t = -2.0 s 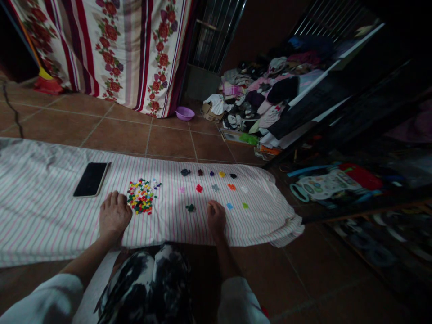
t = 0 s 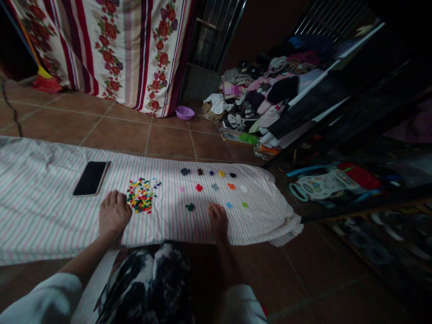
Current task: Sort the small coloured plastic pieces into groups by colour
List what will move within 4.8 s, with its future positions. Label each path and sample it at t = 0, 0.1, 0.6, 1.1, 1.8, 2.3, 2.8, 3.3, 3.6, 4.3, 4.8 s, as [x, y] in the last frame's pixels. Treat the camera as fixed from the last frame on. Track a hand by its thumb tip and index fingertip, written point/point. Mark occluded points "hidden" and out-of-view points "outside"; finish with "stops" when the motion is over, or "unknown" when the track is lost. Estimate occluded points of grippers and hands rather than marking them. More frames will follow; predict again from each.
right hand: [211, 209]/[208, 206] [211, 208]/[208, 206] [210, 207]/[209, 203] [210, 206]/[207, 204] [216, 205]/[213, 202] [183, 204]/[179, 201] [145, 199]/[141, 198] [134, 190]/[130, 190] [131, 189]/[131, 191] [133, 189]/[129, 188] [139, 191]/[139, 191]

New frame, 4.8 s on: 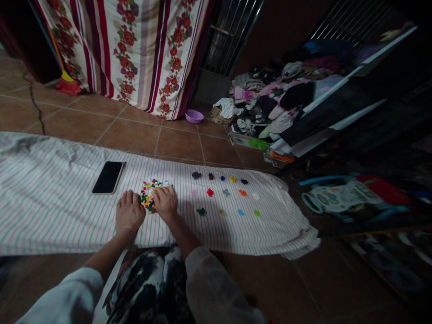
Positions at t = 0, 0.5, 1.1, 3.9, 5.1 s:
small tan plastic piece: [155, 190] [191, 193] [221, 208] hidden hidden
right hand: [153, 193]/[152, 192] [193, 198]/[190, 195] [224, 210]/[220, 208] [221, 211]/[218, 208] [221, 211]/[218, 206]

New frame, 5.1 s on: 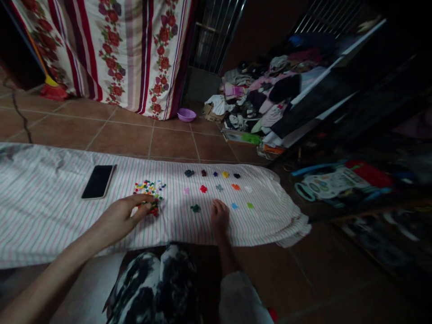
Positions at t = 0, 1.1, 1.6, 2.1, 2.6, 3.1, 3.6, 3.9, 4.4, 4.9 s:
small dark brown plastic piece: hidden hidden hidden [131, 188] [151, 183] [192, 175] [203, 174] [207, 173] [208, 174] hidden
left hand: [143, 204]/[145, 201] [128, 209]/[128, 196] stops
right hand: [215, 206]/[212, 202] [170, 196]/[164, 193] [134, 193]/[133, 193] [132, 191]/[131, 192] [152, 184]/[150, 187] [196, 178]/[190, 177] unknown

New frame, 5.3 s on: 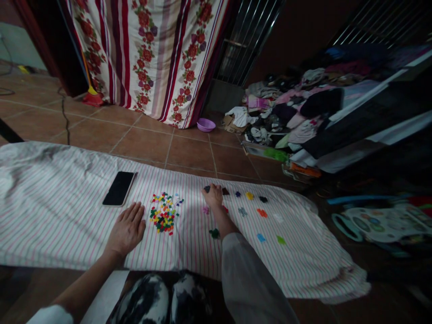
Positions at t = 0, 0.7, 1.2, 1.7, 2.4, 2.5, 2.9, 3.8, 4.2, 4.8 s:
small dark plastic piece: hidden hidden hidden hidden hidden hidden [209, 189] [208, 192] [207, 191] [224, 190]
right hand: [203, 189]/[209, 186] [200, 190]/[202, 185] [216, 187]/[211, 184] [215, 192]/[209, 187] [211, 190]/[208, 187] [210, 190]/[208, 187] [210, 189]/[208, 187] [209, 195]/[208, 191] [207, 196]/[205, 190] [223, 194]/[222, 189]

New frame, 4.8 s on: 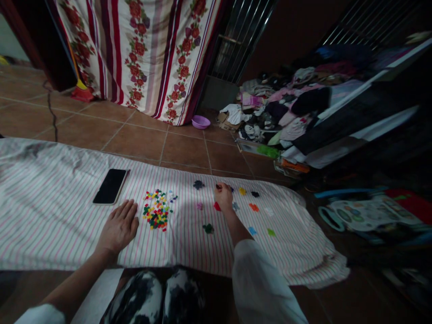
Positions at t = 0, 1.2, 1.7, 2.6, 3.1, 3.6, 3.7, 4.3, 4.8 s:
right hand: [216, 190]/[216, 185] [215, 190]/[213, 184] [224, 187]/[221, 182] [177, 209]/[174, 206] [174, 204]/[172, 201] [163, 222]/[166, 208] [162, 221]/[164, 209] [161, 228]/[161, 217] [162, 215]/[159, 207]

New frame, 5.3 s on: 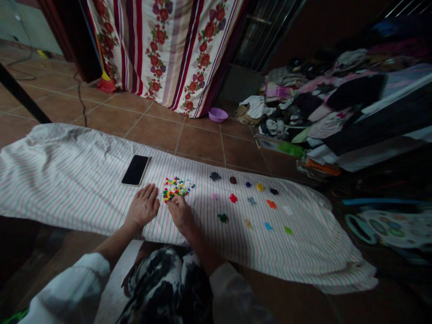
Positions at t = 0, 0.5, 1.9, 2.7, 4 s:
right hand: [169, 207]/[165, 207] [166, 198]/[162, 196] [172, 187]/[164, 182] [186, 191]/[179, 187] [191, 187]/[189, 184]

